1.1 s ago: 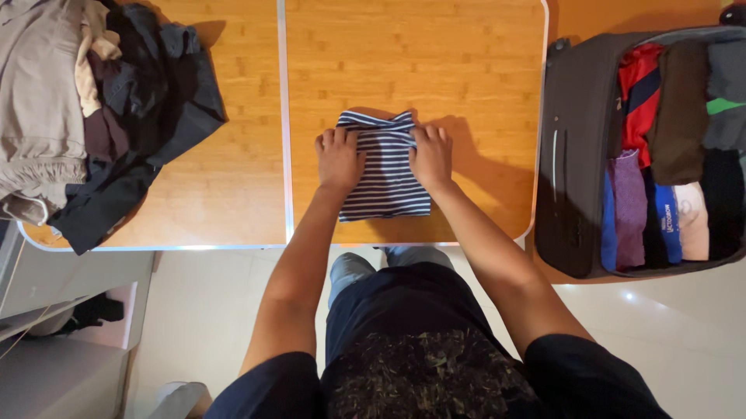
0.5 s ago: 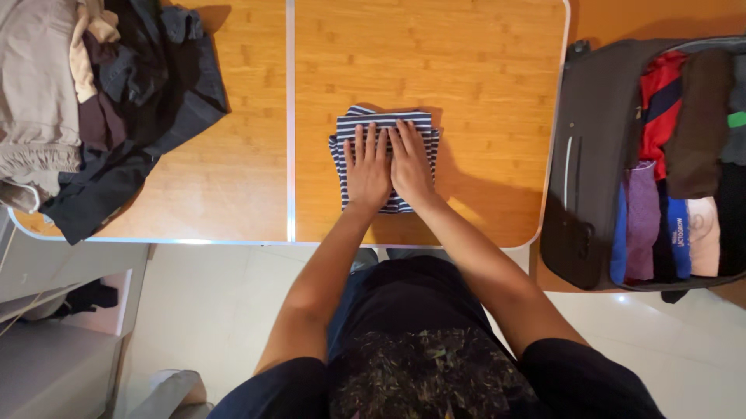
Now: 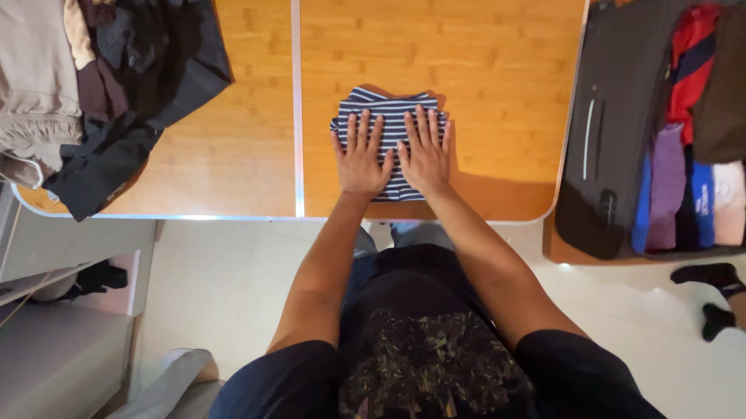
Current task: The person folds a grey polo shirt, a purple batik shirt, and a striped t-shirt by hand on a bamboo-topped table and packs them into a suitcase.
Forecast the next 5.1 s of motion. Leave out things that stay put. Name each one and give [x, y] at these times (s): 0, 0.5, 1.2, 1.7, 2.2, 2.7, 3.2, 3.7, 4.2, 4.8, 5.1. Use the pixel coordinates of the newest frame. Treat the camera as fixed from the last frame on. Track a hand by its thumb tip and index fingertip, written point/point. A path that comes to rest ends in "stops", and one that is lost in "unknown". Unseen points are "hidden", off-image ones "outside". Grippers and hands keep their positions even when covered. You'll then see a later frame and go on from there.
navy and white striped t-shirt: [390, 144] [392, 145] [385, 157] [393, 159] [386, 174] [383, 173] [388, 174] [387, 182] [386, 193] [388, 198] [395, 199]
left hand: [391, 151]/[379, 116] [392, 182]/[386, 151] [374, 222]/[368, 190] [380, 210]/[383, 194] [366, 192]/[362, 188] [369, 208]/[371, 182] [376, 196]/[375, 183] [376, 176]/[362, 173] [378, 203]/[375, 175] [369, 203]/[386, 173] [379, 195]/[399, 178]
right hand: [401, 144]/[409, 114] [400, 173]/[409, 144] [412, 217]/[417, 186] [415, 212]/[411, 192] [418, 202]/[420, 192] [399, 207]/[391, 186] [408, 199]/[408, 184] [412, 193]/[417, 179] [399, 213]/[403, 196] [398, 216]/[408, 194] [397, 221]/[410, 199]

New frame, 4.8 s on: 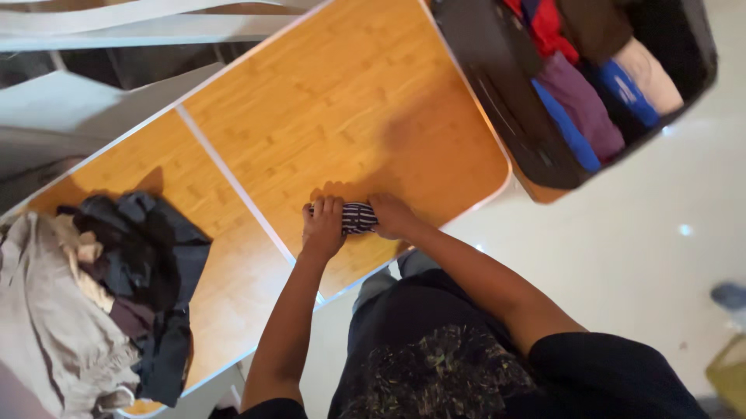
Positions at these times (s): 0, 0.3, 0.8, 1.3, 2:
navy and white striped t-shirt: [354, 218] [358, 215] [440, 153] outside outside
left hand: [343, 230]/[340, 200] [345, 220]/[349, 198] [421, 147]/[444, 128] outside [514, 12]/outside
right hand: [373, 226]/[370, 203] [374, 230]/[372, 207] [444, 186]/[453, 154] [543, 25]/outside [511, 42]/[534, 1]

